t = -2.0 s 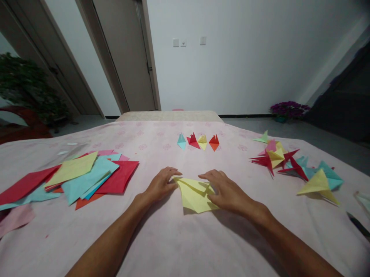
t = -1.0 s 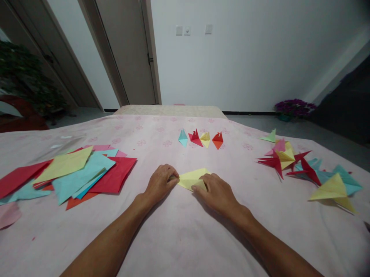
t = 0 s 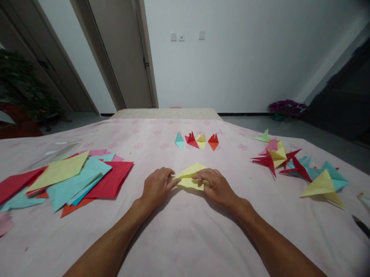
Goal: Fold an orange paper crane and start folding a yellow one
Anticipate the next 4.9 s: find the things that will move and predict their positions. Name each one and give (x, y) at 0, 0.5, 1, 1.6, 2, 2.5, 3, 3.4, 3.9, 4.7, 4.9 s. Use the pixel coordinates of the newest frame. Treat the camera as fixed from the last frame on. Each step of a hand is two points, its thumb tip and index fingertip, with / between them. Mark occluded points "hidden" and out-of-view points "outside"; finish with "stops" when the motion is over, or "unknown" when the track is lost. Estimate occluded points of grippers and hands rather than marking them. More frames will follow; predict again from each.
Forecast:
yellow origami paper: (191, 177) (192, 181) (191, 182) (197, 184) (199, 186) (199, 188) (197, 190) (197, 191) (194, 190) (193, 186) (200, 180)
left hand: (177, 179)/(174, 177) (173, 181)/(174, 184) (180, 188)/(187, 180) (184, 196)/(187, 190) (188, 200)/(191, 185) (187, 191)/(189, 179) (183, 186)/(184, 174) (183, 181)/(187, 171) (179, 177)/(184, 171) (178, 179)/(185, 172) (181, 181)/(186, 172)
right hand: (206, 186)/(199, 186) (208, 189)/(202, 195) (193, 194)/(191, 187) unknown

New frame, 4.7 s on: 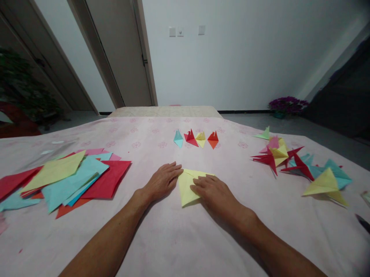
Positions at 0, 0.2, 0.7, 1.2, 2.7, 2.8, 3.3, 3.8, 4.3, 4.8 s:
yellow origami paper: (193, 185) (200, 179) (201, 172) (204, 171) (203, 169) (203, 168) (204, 169) (206, 169) (212, 168) (205, 170)
left hand: (177, 178)/(184, 171) (180, 180)/(185, 171) (184, 174)/(186, 173) (185, 173)/(186, 172) (185, 173)/(188, 170) (187, 173)/(192, 166) (188, 178)/(199, 172) (199, 194)/(203, 176) (198, 193)/(204, 174) (188, 193)/(191, 175)
right hand: (202, 194)/(191, 189) (213, 183)/(200, 182) (204, 183)/(203, 183) (209, 174)/(214, 184) (210, 171)/(216, 179) (210, 172)/(216, 179) (213, 172)/(217, 178) (215, 171)/(215, 168) (195, 186)/(196, 168) (204, 179)/(207, 164)

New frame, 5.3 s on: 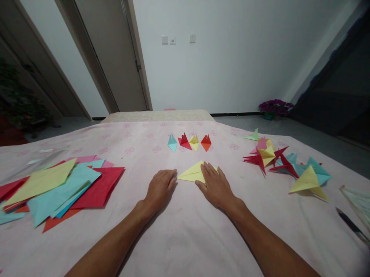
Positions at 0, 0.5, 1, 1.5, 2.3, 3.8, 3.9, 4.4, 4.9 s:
yellow origami paper: (196, 174) (196, 187) (193, 181) (187, 179) (189, 175) (190, 172) stops
left hand: (175, 179)/(177, 172) (184, 182)/(188, 178) (174, 179)/(180, 176) (169, 178)/(171, 175) (171, 176)/(172, 177) (167, 171)/(168, 170) (170, 174)/(174, 172) (187, 198)/(185, 180) (185, 199)/(184, 180)
right hand: (198, 181)/(202, 166) (200, 185)/(195, 164) (206, 181)/(196, 165) (199, 190)/(191, 191) (205, 187)/(198, 185) (199, 183)/(203, 190) (199, 183)/(202, 190) (202, 181)/(205, 186) (196, 186)/(186, 183)

